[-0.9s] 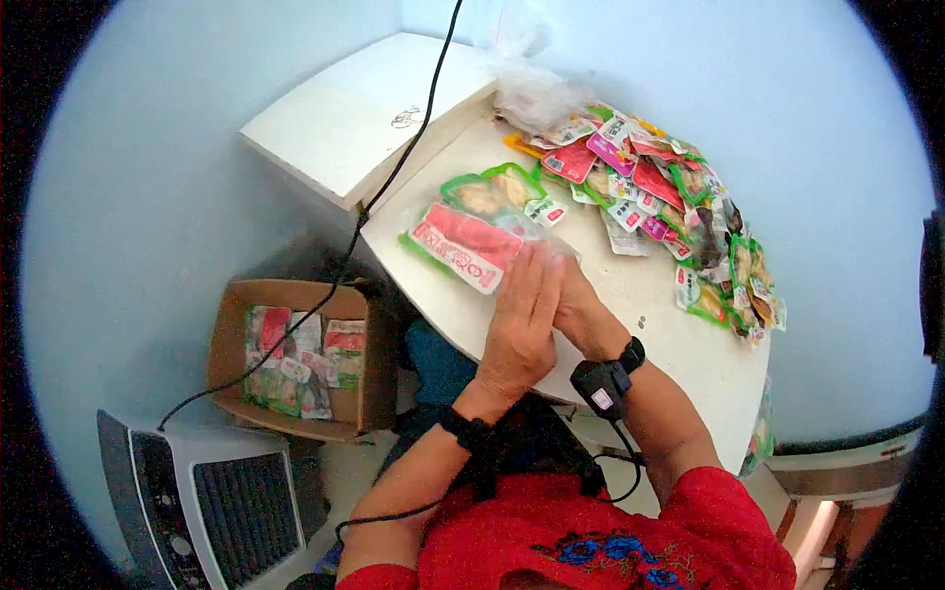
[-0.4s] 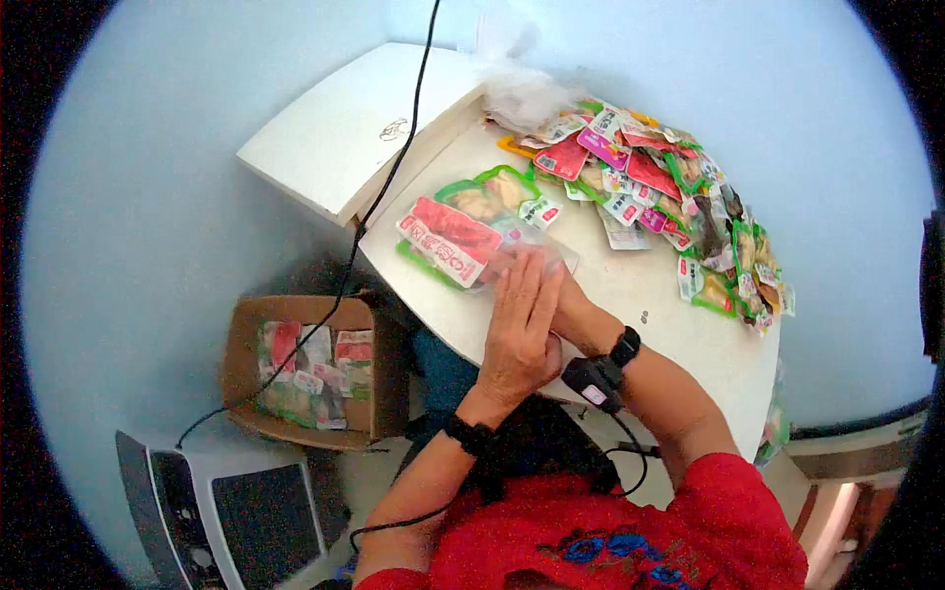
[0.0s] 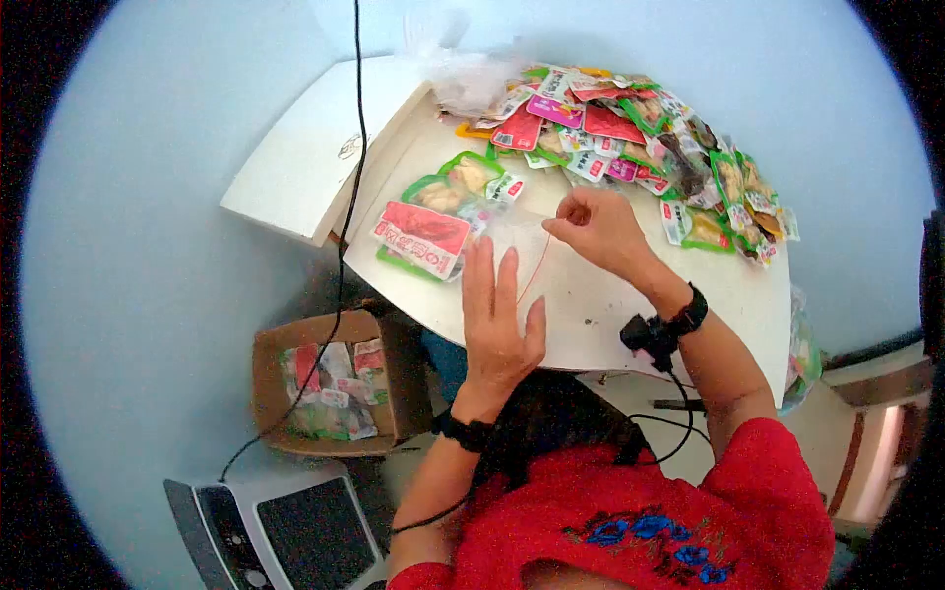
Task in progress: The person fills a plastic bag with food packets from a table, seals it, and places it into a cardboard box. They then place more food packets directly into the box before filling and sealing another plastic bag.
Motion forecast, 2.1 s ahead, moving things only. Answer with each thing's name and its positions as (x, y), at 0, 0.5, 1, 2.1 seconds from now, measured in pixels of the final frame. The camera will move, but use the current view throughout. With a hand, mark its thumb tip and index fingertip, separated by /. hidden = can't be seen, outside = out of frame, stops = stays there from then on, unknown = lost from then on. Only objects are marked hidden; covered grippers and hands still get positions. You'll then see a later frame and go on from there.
clear zip plastic bag: (465, 248) (470, 241) (477, 229) (613, 209)
bunch of red and green food packets: (422, 239) (422, 239) (433, 233) (555, 251)
left hand: (533, 300)/(512, 251) (508, 318)/(507, 296) (455, 303)/(455, 294) (479, 234)/(479, 196)
right hand: (550, 225)/(564, 215) (549, 219)/(538, 208) (552, 226)/(541, 212) (657, 129)/(647, 145)

